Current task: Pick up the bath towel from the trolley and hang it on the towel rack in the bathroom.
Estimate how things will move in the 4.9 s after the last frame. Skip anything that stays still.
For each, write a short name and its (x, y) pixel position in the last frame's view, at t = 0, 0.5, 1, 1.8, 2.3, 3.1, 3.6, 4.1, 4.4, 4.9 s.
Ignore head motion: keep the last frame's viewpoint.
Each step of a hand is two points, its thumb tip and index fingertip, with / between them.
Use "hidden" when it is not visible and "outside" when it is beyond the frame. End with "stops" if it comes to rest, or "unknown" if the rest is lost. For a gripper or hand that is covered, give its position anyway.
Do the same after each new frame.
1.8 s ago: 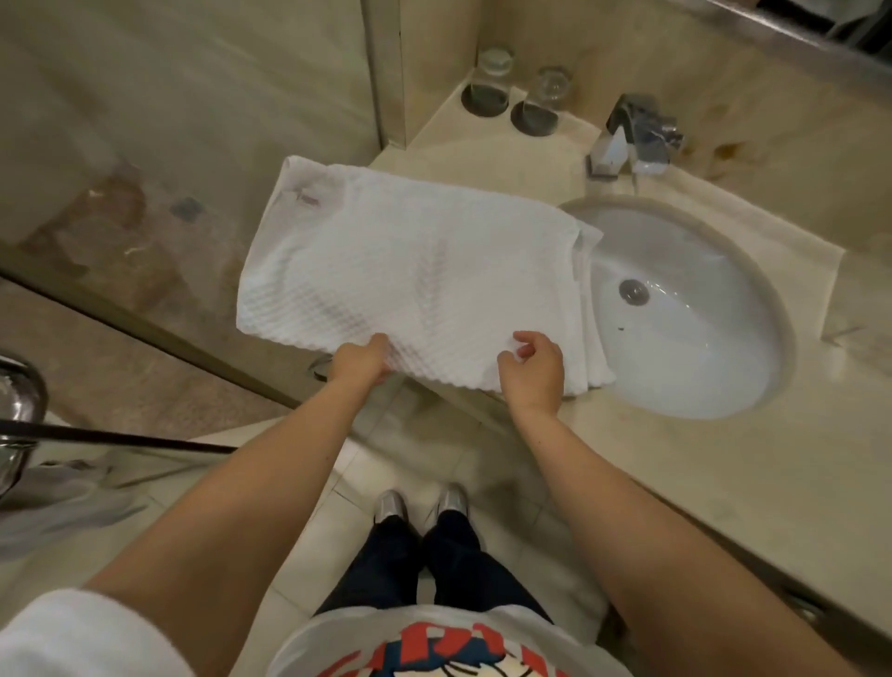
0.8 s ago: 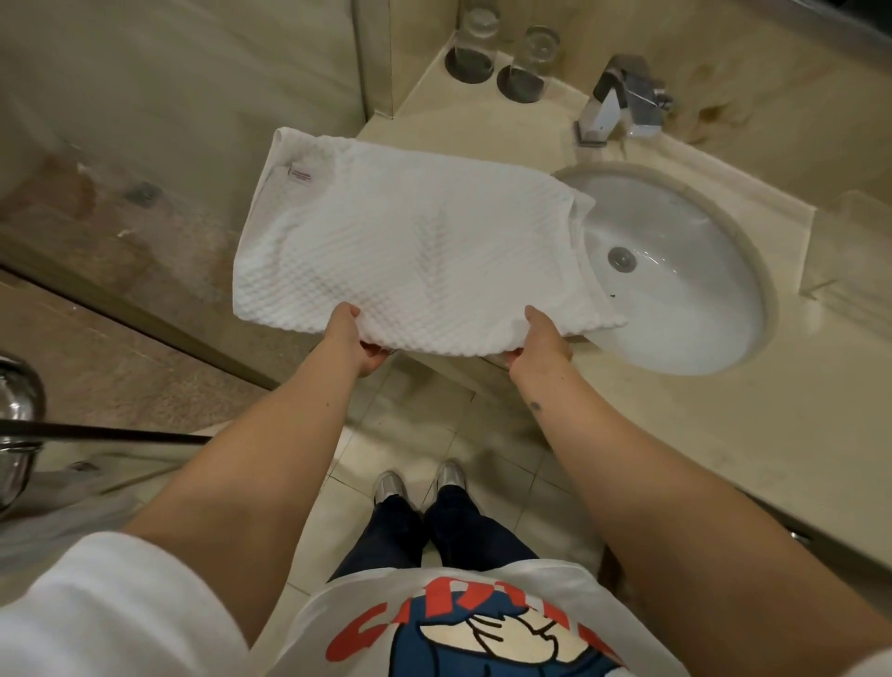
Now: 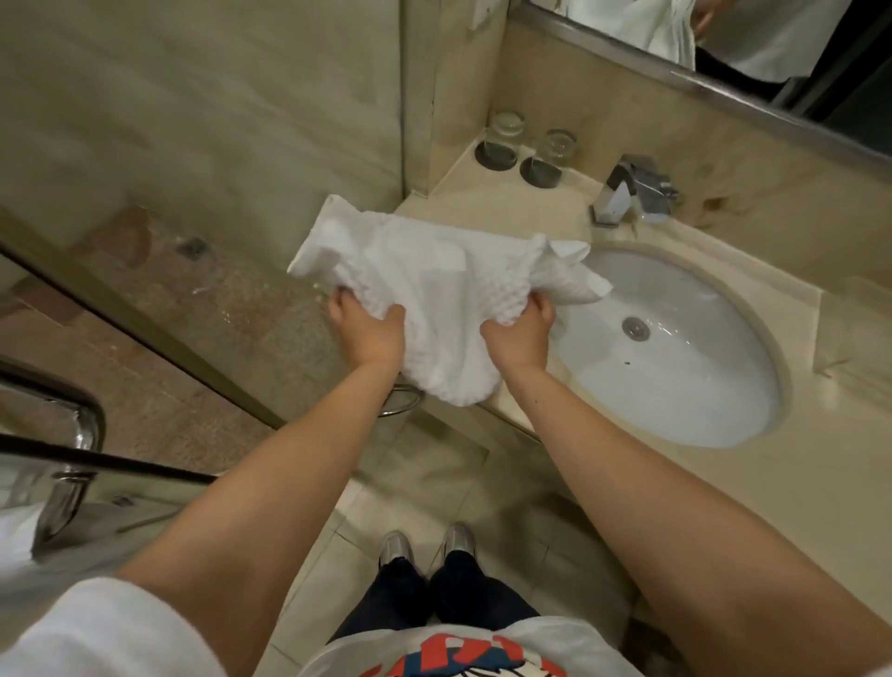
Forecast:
white textured bath towel: (446, 286) (478, 272) (504, 251) outside hidden hidden hidden hidden hidden hidden
left hand: (398, 306)/(358, 286) (474, 255)/(475, 232) (507, 221)/(495, 214) outside unknown
right hand: (496, 322)/(502, 291) (500, 284)/(515, 251) (542, 256)/(541, 191) outside unknown

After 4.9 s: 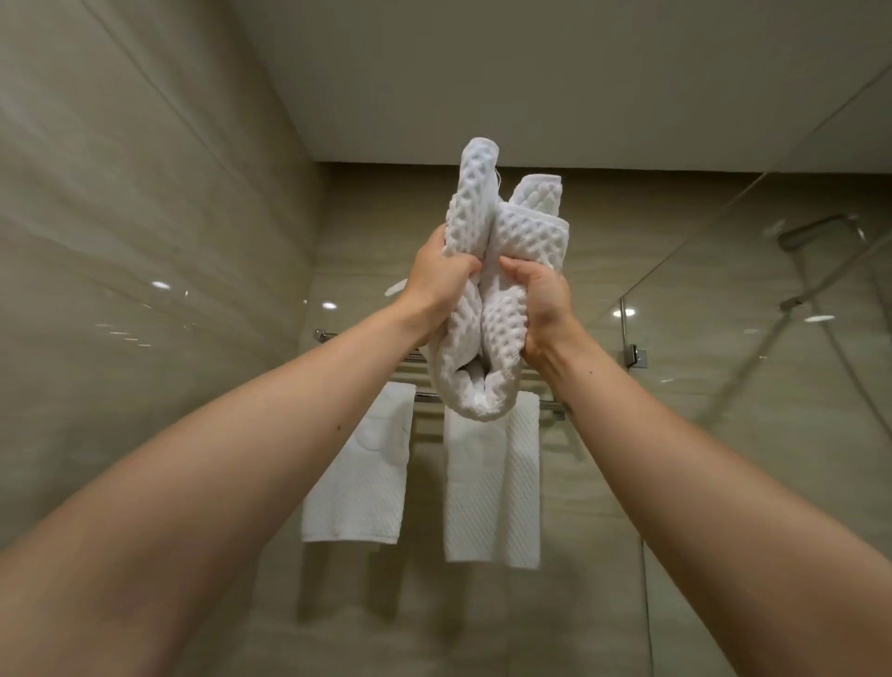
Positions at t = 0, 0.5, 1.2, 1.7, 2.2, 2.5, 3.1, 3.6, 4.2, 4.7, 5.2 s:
white textured bath towel: (488, 286) (492, 258) (476, 276) (466, 308) (462, 318) (458, 332) (483, 341) (464, 341) (476, 347) (458, 351) (462, 350)
left hand: (471, 273)/(473, 234) (476, 253)/(480, 222) (468, 273)/(469, 248) (434, 284)/(432, 267) (384, 308)/(360, 299) (384, 313)/(360, 318) (374, 319)/(355, 310) (357, 307)/(332, 296) (357, 335)/(365, 331) (448, 379)/(434, 326) (414, 371)/(413, 323)
right hand: (495, 274)/(488, 262) (494, 249)/(488, 237) (481, 273)/(478, 260) (491, 284)/(490, 284) (528, 301)/(553, 308) (539, 322)/(593, 306) (413, 327)/(423, 304) (401, 295)/(411, 266) (391, 323)/(381, 316) (457, 356)/(460, 330) (503, 379)/(490, 323)

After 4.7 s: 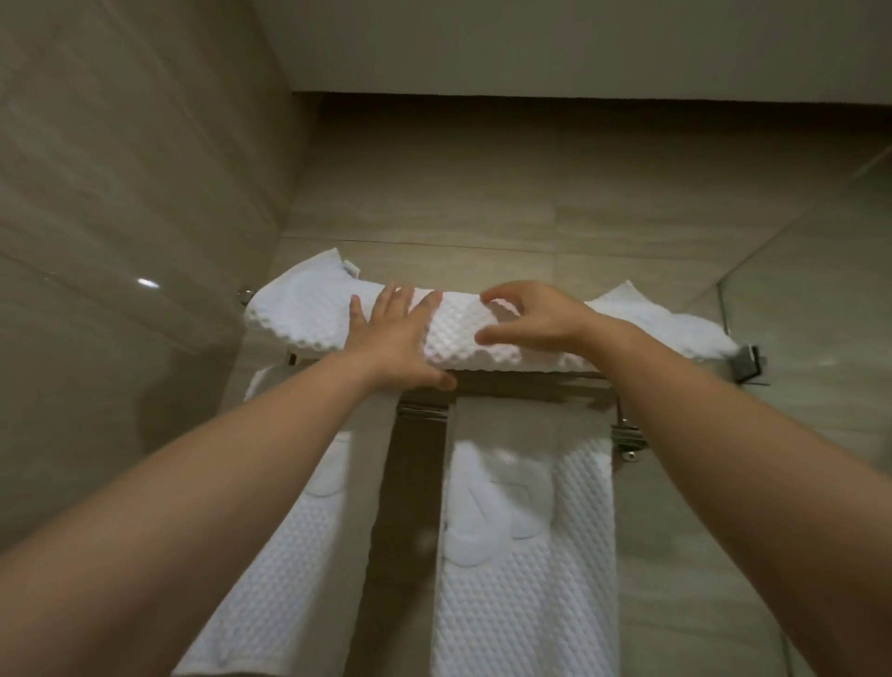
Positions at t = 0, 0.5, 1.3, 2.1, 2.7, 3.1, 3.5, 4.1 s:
white textured bath towel: (474, 328) (479, 331) (475, 291) (475, 322) stops
left hand: (453, 378)/(434, 286) (399, 366)/(399, 280) (405, 294)/(412, 276) (375, 358)/(386, 283) (449, 372)/(444, 304) (421, 410)/(400, 359) outside/(386, 574) unknown
right hand: (470, 333)/(478, 295) (548, 385)/(530, 286) (525, 305)/(528, 302) (556, 373)/(557, 287) (547, 376)/(555, 297) (552, 427)/(564, 371) outside/(659, 651) unknown

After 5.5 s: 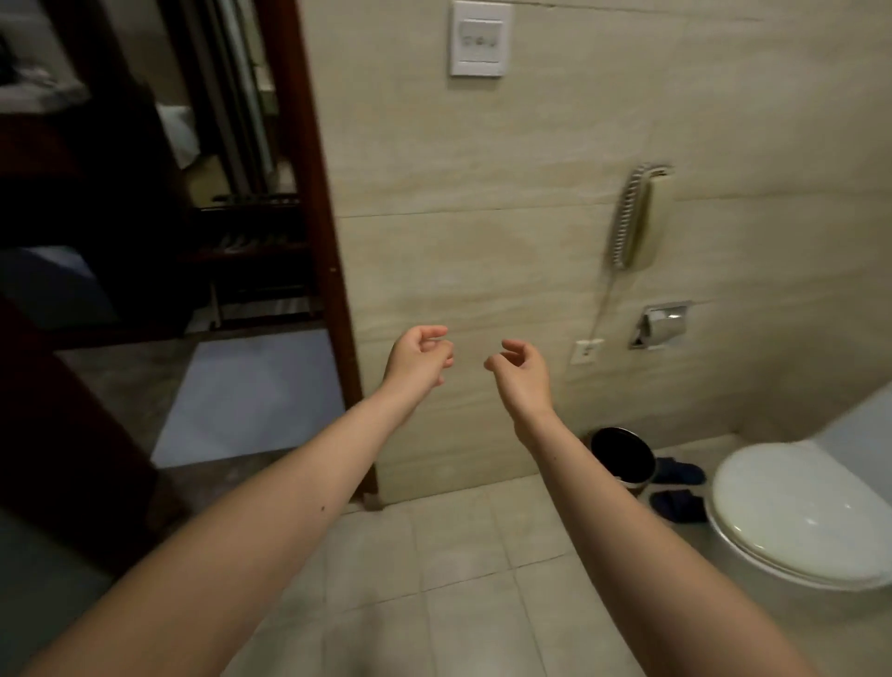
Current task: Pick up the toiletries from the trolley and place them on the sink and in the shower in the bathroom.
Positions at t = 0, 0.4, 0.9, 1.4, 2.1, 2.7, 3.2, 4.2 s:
left hand: (448, 342)/(447, 329) (265, 337)/(264, 324) (200, 279)/(195, 269) (196, 241)/(191, 233) (220, 204)/(224, 201) (313, 180)/(318, 179) (391, 175)/(397, 175) (539, 164)/(547, 166)
right hand: (488, 361)/(499, 344) (320, 346)/(334, 327) (243, 280)/(254, 266) (233, 242)/(243, 235) (237, 210)/(254, 209) (324, 188)/(341, 190) (394, 187)/(411, 194) (544, 169)/(561, 177)

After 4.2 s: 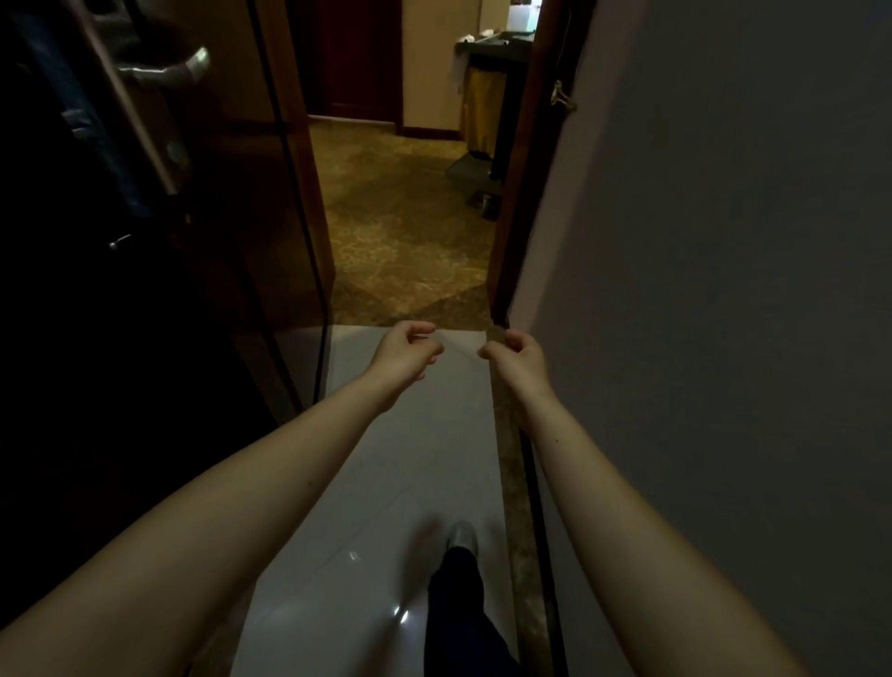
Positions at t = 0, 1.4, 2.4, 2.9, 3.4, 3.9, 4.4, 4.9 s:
left hand: (440, 341)/(434, 324) (437, 105)/(437, 104) (482, 64)/(483, 64) (499, 42)/(501, 42) (524, 32)/(527, 32) (564, 26)/(567, 25) (581, 29)/(587, 24) (579, 37)/(588, 31)
right hand: (482, 347)/(505, 329) (455, 116)/(470, 119) (493, 65)/(504, 68) (507, 45)/(519, 48) (533, 36)/(543, 40) (573, 29)/(582, 31) (586, 32)/(593, 26) (582, 44)/(586, 39)

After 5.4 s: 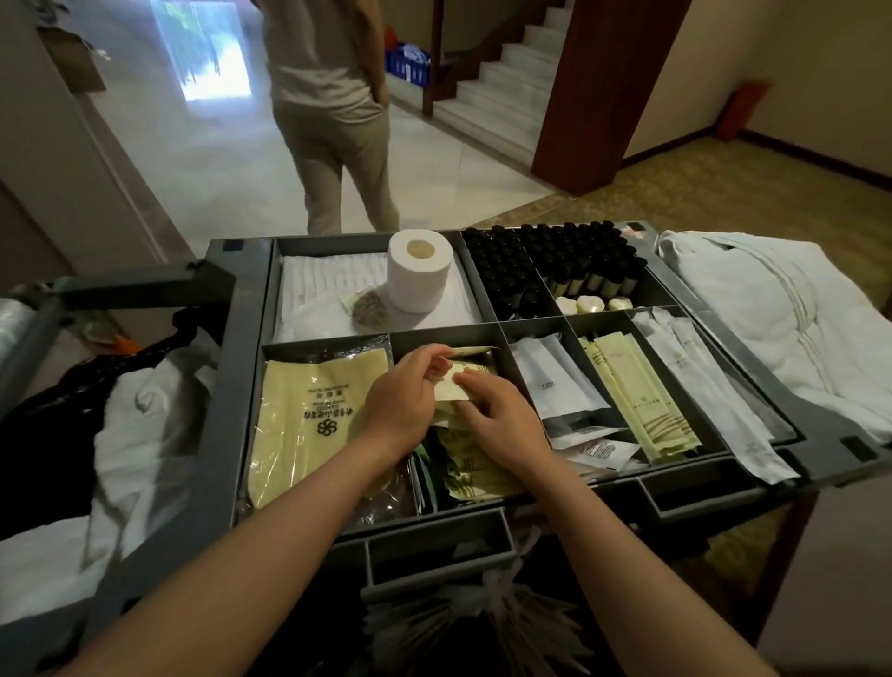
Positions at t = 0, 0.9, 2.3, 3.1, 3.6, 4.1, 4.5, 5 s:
small yellow toiletry packets: (454, 382) (489, 320) (408, 301) (506, 353) (502, 336) (519, 329) (523, 339) (531, 344)
white toiletry packet: (556, 377) (556, 377) (556, 377) (537, 360) (568, 337) (553, 331) (555, 372) (560, 392)
left hand: (422, 373)/(449, 350) (497, 309)/(482, 305) (425, 301)/(426, 304) (508, 348)/(510, 330) (506, 334)/(510, 315) (571, 321)/(523, 317) (569, 361)/(532, 334) (565, 370)/(545, 339)
right hand: (457, 399)/(455, 370) (499, 339)/(484, 339) (472, 358)/(459, 336) (534, 390)/(556, 353) (591, 363)/(574, 354) (561, 380)/(548, 347) (567, 423)/(559, 379) (574, 477)/(562, 449)

